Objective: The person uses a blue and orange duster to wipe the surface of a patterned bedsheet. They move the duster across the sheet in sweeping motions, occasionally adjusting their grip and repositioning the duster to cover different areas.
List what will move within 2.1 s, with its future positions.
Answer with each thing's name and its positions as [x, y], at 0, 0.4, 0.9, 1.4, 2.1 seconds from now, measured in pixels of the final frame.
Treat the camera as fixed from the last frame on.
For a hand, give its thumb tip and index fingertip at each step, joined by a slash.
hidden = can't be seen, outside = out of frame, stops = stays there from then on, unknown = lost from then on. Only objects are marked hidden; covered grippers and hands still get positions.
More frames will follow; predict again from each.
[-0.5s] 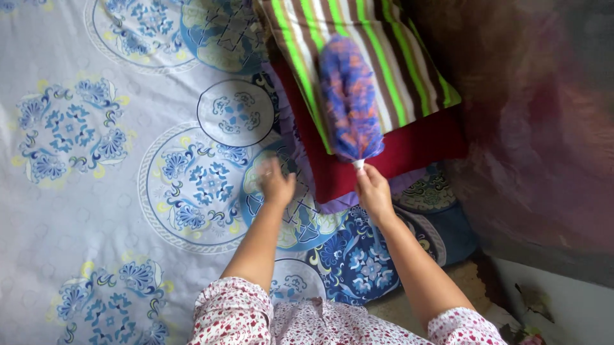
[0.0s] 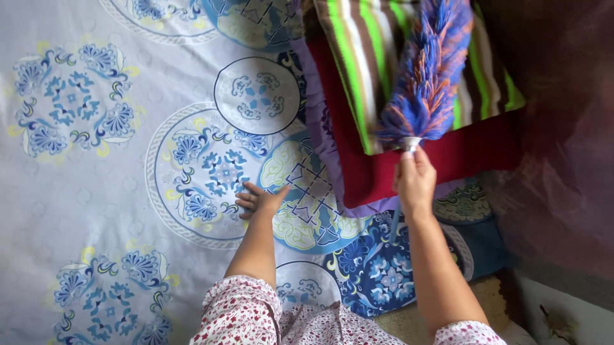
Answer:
blue and orange duster: [425, 86] [387, 78] [348, 71] [380, 43] [361, 1]
left hand: [289, 185]/[245, 184] [289, 181]/[245, 191] [290, 178]/[249, 192] [295, 181]/[251, 194] [301, 188]/[251, 201]
right hand: [405, 157]/[400, 149] [388, 144]/[386, 136] [355, 132]/[353, 122] [375, 95]/[372, 86] [366, 25]/[359, 19]

